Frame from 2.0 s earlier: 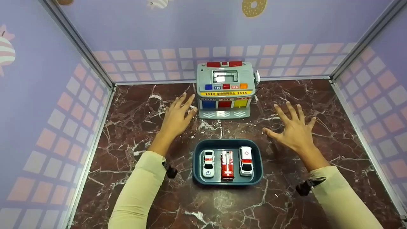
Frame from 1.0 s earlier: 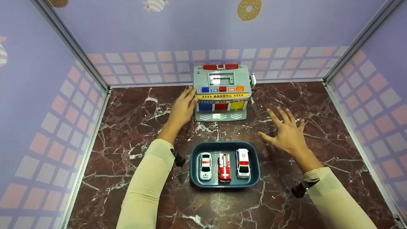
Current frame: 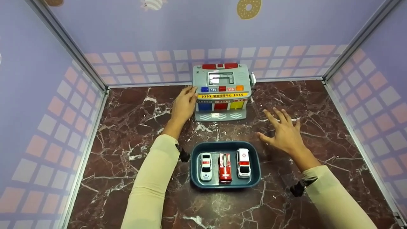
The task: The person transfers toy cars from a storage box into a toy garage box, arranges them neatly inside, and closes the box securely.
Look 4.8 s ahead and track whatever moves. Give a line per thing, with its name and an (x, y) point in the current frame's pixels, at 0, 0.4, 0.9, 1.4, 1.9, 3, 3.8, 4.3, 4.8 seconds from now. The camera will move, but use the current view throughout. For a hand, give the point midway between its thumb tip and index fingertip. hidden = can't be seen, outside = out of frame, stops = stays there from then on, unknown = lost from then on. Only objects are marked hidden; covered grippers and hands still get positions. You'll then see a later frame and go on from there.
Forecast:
right hand: (259, 119) (254, 115) (249, 106) (244, 100) (240, 96) (242, 93) stops

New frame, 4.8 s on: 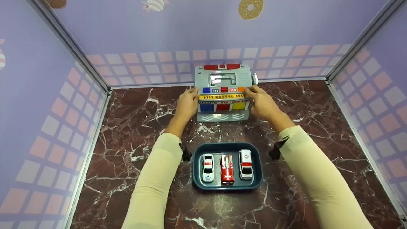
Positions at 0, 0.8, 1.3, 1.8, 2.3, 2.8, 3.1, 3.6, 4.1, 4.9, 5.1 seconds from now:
right hand: (247, 94) (245, 93) (241, 101) (242, 121) (239, 143) (240, 158) (241, 162) (239, 165) (237, 167) (237, 162) (237, 160)

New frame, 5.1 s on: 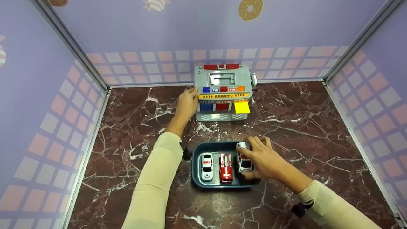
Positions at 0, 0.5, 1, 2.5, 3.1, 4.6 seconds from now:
white toy ambulance: (244, 157) (247, 147) (250, 139) (250, 126) (244, 124) (239, 120)
right hand: (236, 159) (239, 148) (243, 140) (244, 126) (239, 124) (234, 121)

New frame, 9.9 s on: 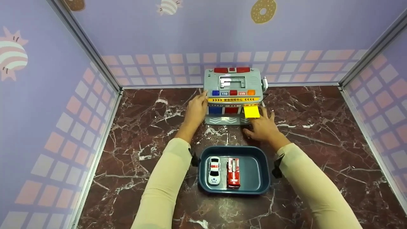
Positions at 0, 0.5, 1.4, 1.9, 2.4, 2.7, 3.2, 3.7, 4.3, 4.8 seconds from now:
right hand: (243, 119) (243, 123) (251, 126) (258, 124) (259, 117) (256, 113) (250, 108) (249, 106) stops

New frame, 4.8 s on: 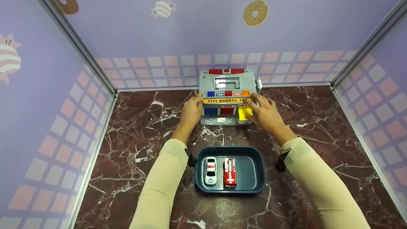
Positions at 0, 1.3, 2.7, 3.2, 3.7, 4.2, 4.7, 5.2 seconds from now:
right hand: (242, 105) (240, 102) (239, 100) (239, 100) (239, 99) (239, 102) (235, 102) (226, 101)

